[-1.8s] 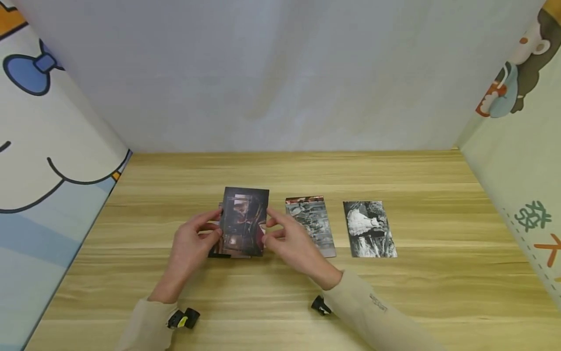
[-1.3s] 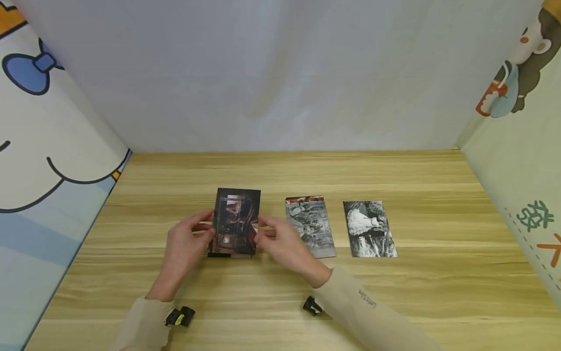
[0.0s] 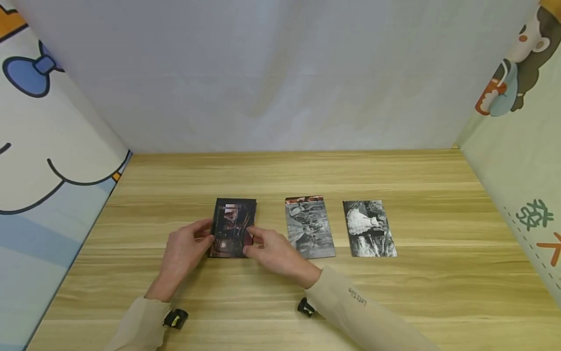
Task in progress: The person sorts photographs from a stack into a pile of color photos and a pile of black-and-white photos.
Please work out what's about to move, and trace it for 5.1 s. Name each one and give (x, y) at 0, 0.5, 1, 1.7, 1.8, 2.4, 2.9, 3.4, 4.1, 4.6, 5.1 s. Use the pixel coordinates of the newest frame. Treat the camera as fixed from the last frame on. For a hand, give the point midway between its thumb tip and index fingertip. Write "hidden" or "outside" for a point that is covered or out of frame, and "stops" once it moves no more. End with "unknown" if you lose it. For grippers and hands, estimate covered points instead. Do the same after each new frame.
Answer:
left hand: (213, 225) (215, 224) (217, 223) (226, 214) (230, 213) (248, 209) (270, 214) (286, 221) (291, 224) stops
right hand: (245, 234) (245, 233) (246, 233) (258, 225) (261, 223) (287, 215) (307, 215) (317, 217) (317, 220) stops

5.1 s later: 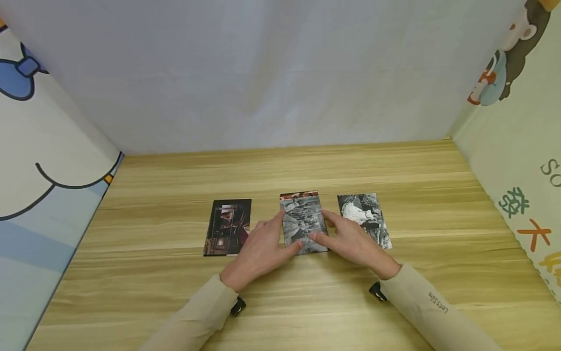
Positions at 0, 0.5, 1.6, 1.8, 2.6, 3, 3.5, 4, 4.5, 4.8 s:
black-and-white photo of a crowd: (303, 225) (303, 225) (304, 222) (304, 222) (305, 221) (309, 220) (316, 219) (324, 217) (333, 216) (339, 215)
left hand: (288, 222) (288, 220) (282, 219) (282, 220) (280, 220) (283, 220) (290, 218) (298, 216) (306, 215) (312, 214)
right hand: (312, 218) (313, 218) (317, 218) (318, 218) (322, 214) (325, 214) (332, 213) (340, 212) (349, 211) (355, 211)

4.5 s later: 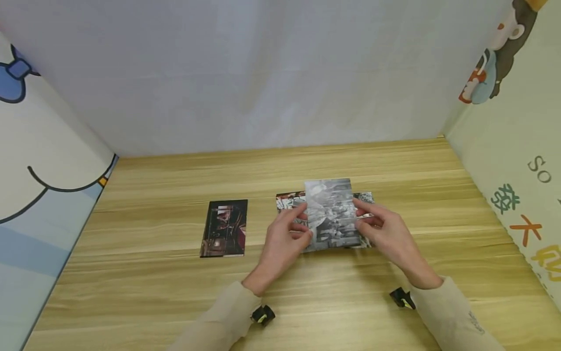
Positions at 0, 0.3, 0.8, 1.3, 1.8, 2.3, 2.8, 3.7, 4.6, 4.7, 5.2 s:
black-and-white photo of a crowd: (331, 214) (337, 212) (347, 212) (354, 211) (360, 212) (364, 215) (362, 216) (359, 219) stops
left hand: (304, 214) (309, 213) (317, 213) (324, 213) (330, 214) (333, 216) (335, 216) (336, 215) (337, 218) (334, 212) (309, 212)
right hand: (347, 210) (353, 209) (361, 209) (368, 207) (373, 207) (376, 208) (375, 209) (368, 212) (369, 209) (369, 206) (362, 203)

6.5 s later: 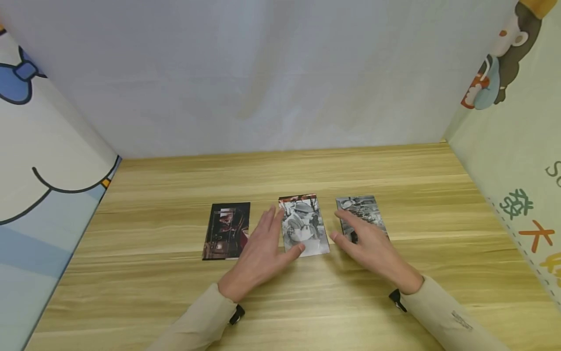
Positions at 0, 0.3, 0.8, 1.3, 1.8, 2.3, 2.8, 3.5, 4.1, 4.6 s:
black-and-white photo of a person in a hat: (303, 227) (303, 227) (303, 227) (302, 228) (302, 226) (304, 222) (306, 221) (312, 218) (322, 215) (335, 213)
left hand: (289, 223) (289, 225) (289, 227) (292, 227) (290, 225) (286, 219) (282, 217) (286, 217) (295, 216) (307, 214)
right hand: (328, 220) (322, 220) (313, 220) (309, 222) (310, 220) (316, 217) (321, 215) (328, 213) (340, 211) (351, 212)

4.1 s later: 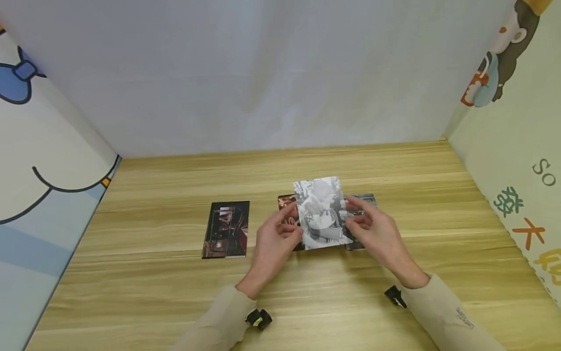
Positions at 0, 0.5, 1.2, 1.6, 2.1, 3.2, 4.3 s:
black-and-white photo of a person in a hat: (322, 213) (335, 211) (351, 209) (357, 208) (362, 210) (363, 215) (363, 220)
left hand: (294, 214) (306, 212) (321, 211) (327, 209) (332, 211) (335, 217) (337, 227)
right hand: (340, 209) (351, 210) (365, 208) (370, 206) (375, 207) (374, 211) (372, 215)

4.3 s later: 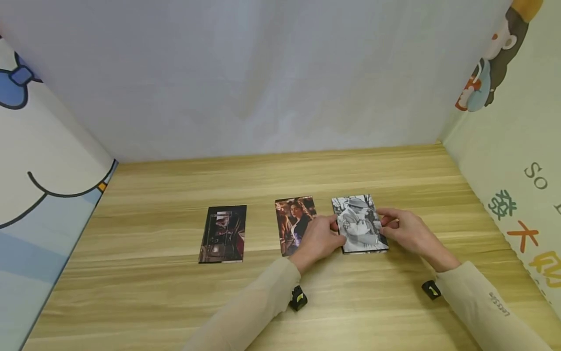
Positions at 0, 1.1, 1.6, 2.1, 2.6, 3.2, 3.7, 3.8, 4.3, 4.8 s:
left hand: (334, 231) (335, 224) (324, 214) (300, 211) (283, 217) (284, 225) (287, 228) (288, 228) (287, 226) (282, 219)
right hand: (369, 219) (368, 217) (363, 206) (345, 207) (326, 213) (312, 218) (308, 222) (308, 222) (307, 221) (311, 217)

